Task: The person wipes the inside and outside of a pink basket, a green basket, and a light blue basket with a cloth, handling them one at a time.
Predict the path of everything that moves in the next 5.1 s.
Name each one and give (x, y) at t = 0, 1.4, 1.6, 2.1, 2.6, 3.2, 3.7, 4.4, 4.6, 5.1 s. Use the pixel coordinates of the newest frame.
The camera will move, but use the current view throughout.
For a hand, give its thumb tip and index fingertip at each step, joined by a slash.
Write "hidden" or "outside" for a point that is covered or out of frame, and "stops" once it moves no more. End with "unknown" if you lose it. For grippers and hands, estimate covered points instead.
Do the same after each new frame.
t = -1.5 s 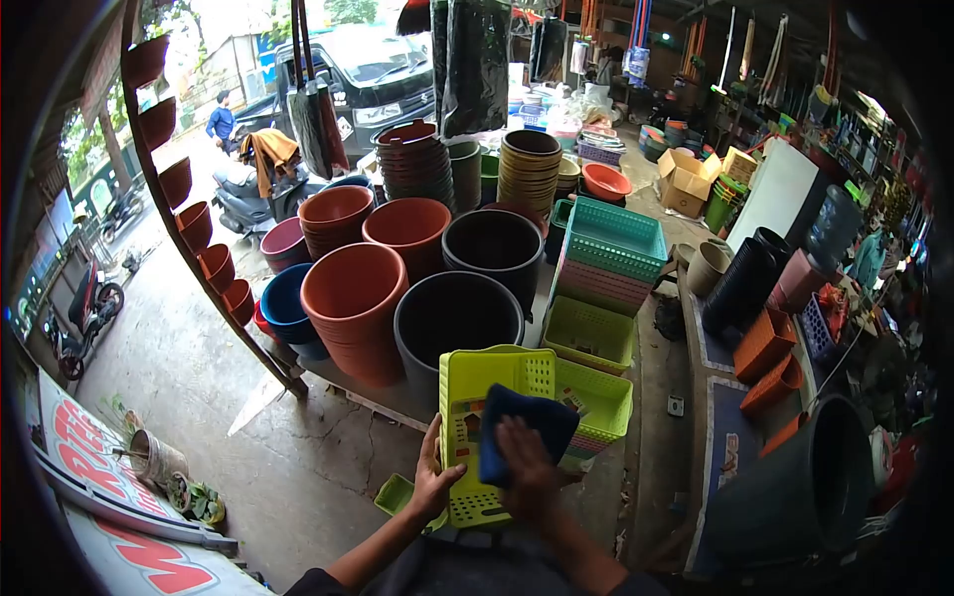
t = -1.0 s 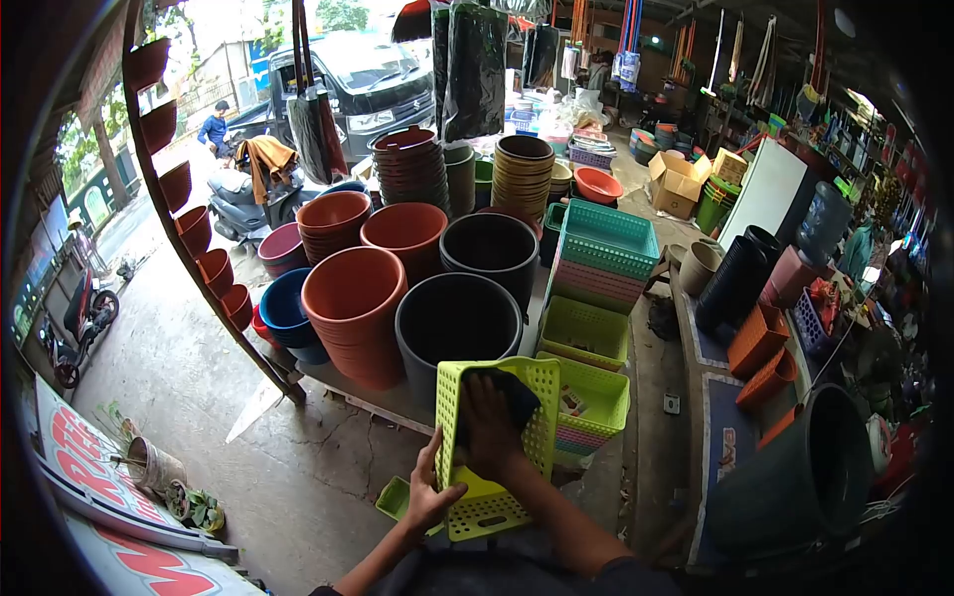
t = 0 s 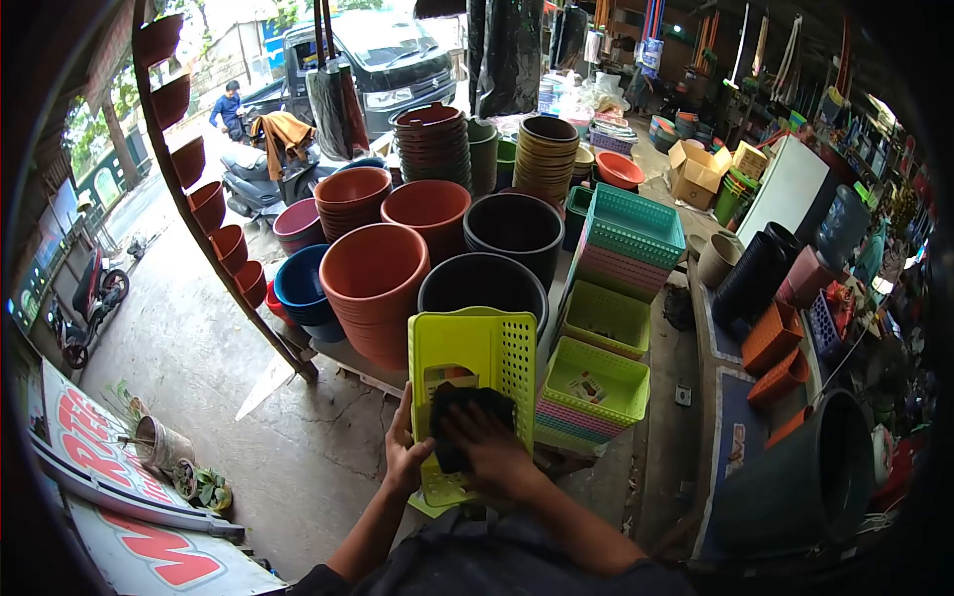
dark blue cloth: (471, 417) (527, 372) (503, 353) (489, 436) (473, 462) (461, 458) (475, 428) (477, 456) (517, 430) (535, 413)
lime green plastic basket: (473, 399) (491, 420) (502, 430) (456, 395) (425, 416) (456, 445) (453, 445) (436, 392) (430, 390) (451, 422)
left hand: (433, 443)/(415, 388) (467, 444)/(447, 403) (466, 446)/(449, 403) (429, 432)/(406, 389) (407, 444)/(393, 412) (384, 433)/(399, 462) (426, 433)/(425, 447) (393, 396)/(414, 390) (359, 400)/(385, 382) (357, 414)/(396, 397)
right hand: (463, 470)/(447, 420) (511, 401)/(508, 362) (502, 388)/(480, 355) (490, 473)/(485, 455) (462, 502)/(441, 487) (457, 504)/(431, 461) (453, 480)/(443, 420) (457, 498)/(441, 465) (473, 475)/(482, 437) (550, 410)/(524, 415)

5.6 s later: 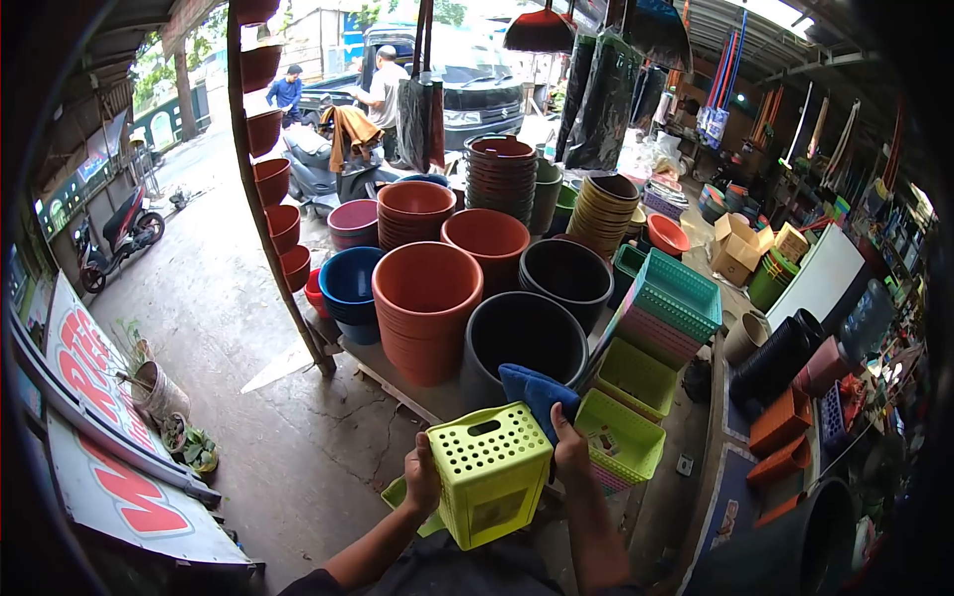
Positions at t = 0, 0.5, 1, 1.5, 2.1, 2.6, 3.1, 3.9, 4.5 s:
dark blue cloth: (538, 396) (497, 421) (527, 472) (593, 471) (704, 448) (674, 458) (662, 466) (552, 478) (459, 523)
lime green plastic basket: (490, 472) (451, 450) (437, 424) (514, 455) (630, 417) (623, 429) (615, 435) (623, 434) (623, 434)
left hand: (415, 436)/(451, 443) (376, 418)/(418, 412) (364, 402)/(399, 391) (537, 498)/(548, 483) (588, 412)/(590, 383) (589, 427)/(577, 415) (581, 437)/(571, 421) (467, 513)/(454, 503) (415, 548)/(409, 549)
right hand: (555, 407)/(534, 405) (454, 479)/(465, 428) (514, 495)/(527, 472) (580, 459)/(594, 443) (693, 442)/(699, 426) (667, 453)/(674, 440) (654, 463)/(669, 439) (550, 482)/(551, 465) (454, 519)/(454, 514)

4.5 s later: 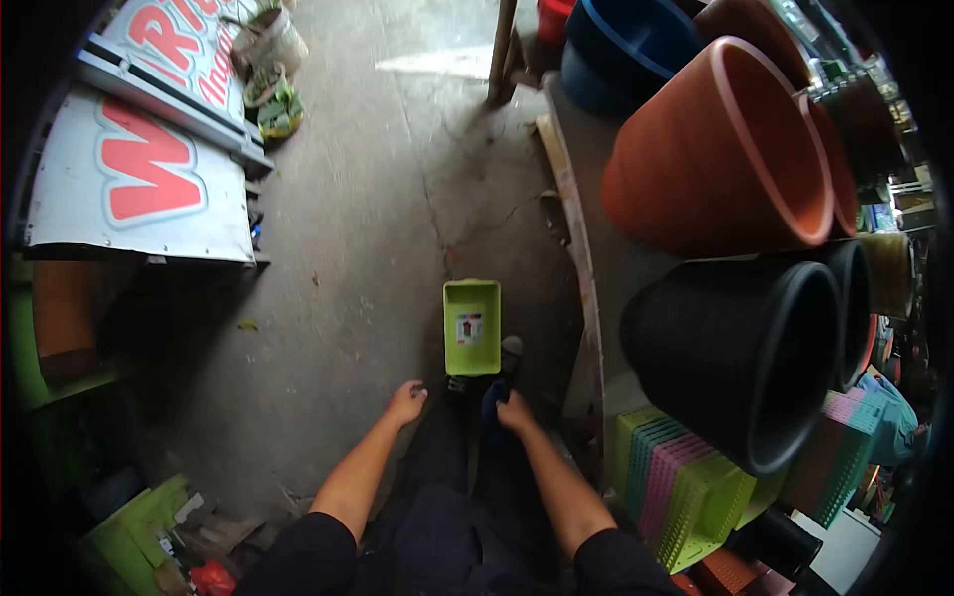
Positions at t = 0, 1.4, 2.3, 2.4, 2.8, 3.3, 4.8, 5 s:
dark blue cloth: (495, 407) (516, 414) outside outside (752, 535) (762, 534) (692, 581) (737, 573)
lime green plastic basket: (473, 326) (497, 355) (706, 555) (723, 566) (718, 570) (708, 562) (740, 535) (714, 555)
left hand: (426, 390)/(419, 380) (465, 382)/(448, 349) outside/(708, 532) outside/(726, 551) outside/(721, 556) outside/(713, 549) (699, 592)/(743, 525) outside/(724, 530)
right hand: (495, 399)/(500, 388) (533, 406)/(551, 387) outside outside (670, 566)/(731, 533) (692, 552)/(773, 519) (699, 584)/(676, 565) (758, 570)/(743, 548)

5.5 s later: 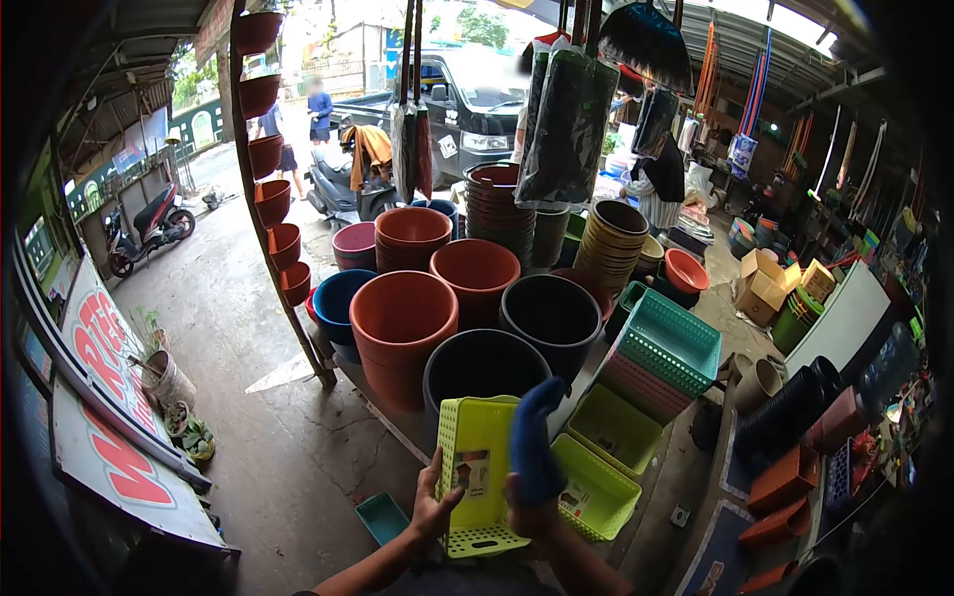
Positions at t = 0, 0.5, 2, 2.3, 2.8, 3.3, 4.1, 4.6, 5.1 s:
dark blue cloth: (535, 443) (527, 443) (625, 524) (665, 486) (648, 497) (591, 531) (663, 508) (660, 483) (632, 491)
lime green plastic basket: (484, 475) (489, 479) (604, 506) (607, 512) (611, 499) (602, 456) (589, 476) (601, 515) (579, 513)
left hand: (463, 492)/(439, 450) (465, 494)/(445, 449) (583, 505)/(553, 518) (578, 504)/(554, 521) (588, 477)/(584, 498) (583, 462)/(593, 460) (532, 459)/(556, 451) (574, 489)/(577, 492) (554, 477)/(561, 484)
right hand: (514, 471)/(518, 433) (516, 467)/(509, 433) (595, 568)/(609, 527) (643, 521)/(660, 478) (599, 548)/(617, 502) (553, 566)/(564, 534) (677, 510)/(651, 495) (670, 479)/(645, 474) (589, 534)/(619, 489)

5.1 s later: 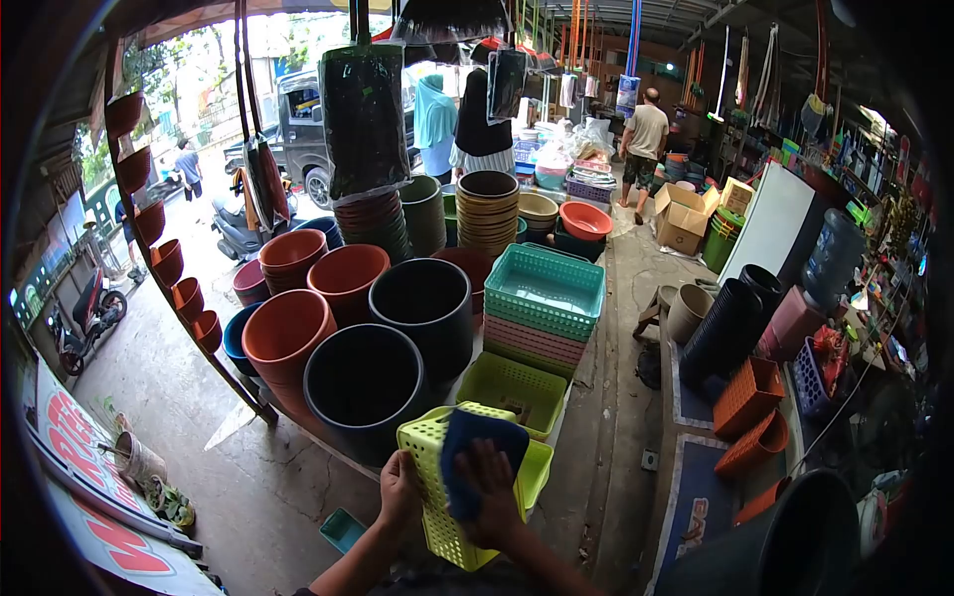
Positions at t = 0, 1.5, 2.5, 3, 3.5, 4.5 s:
dark blue cloth: (481, 454) (548, 498) (542, 499) (512, 522) (380, 537) (369, 534)
lime green plastic basket: (455, 486) (488, 455) stops
left hand: (403, 452)/(420, 458) (464, 487)/(463, 480) (464, 488)/(460, 479) (428, 512)/(423, 496) (312, 587)/(311, 589) (346, 550)/(342, 555)
right hand: (448, 507)/(459, 454) (548, 475)/(549, 464) (538, 479)/(554, 461) (502, 512)/(525, 496) (376, 531)/(384, 527) (365, 530)/(367, 523)

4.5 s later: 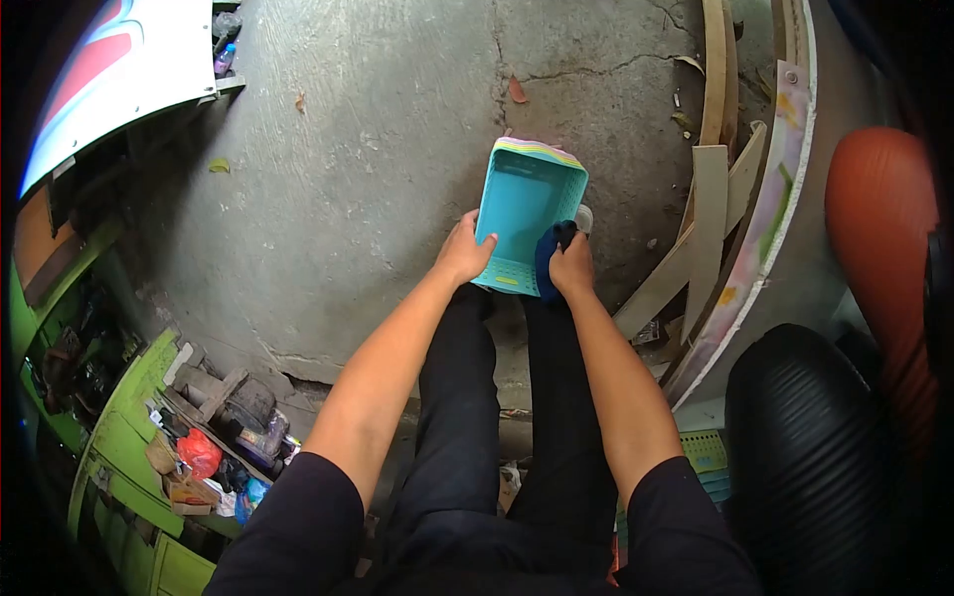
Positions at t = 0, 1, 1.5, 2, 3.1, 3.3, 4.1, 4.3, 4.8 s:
dark blue cloth: (553, 256) (577, 484) outside outside outside outside outside outside outside
light blue plastic basket: (526, 219) (553, 425) outside outside outside outside outside outside outside
left hand: (492, 237)/(473, 215) (470, 379)/(455, 317) unknown
right hand: (560, 248)/(574, 236) (590, 486)/(628, 467) outside outside outside outside outside outside outside

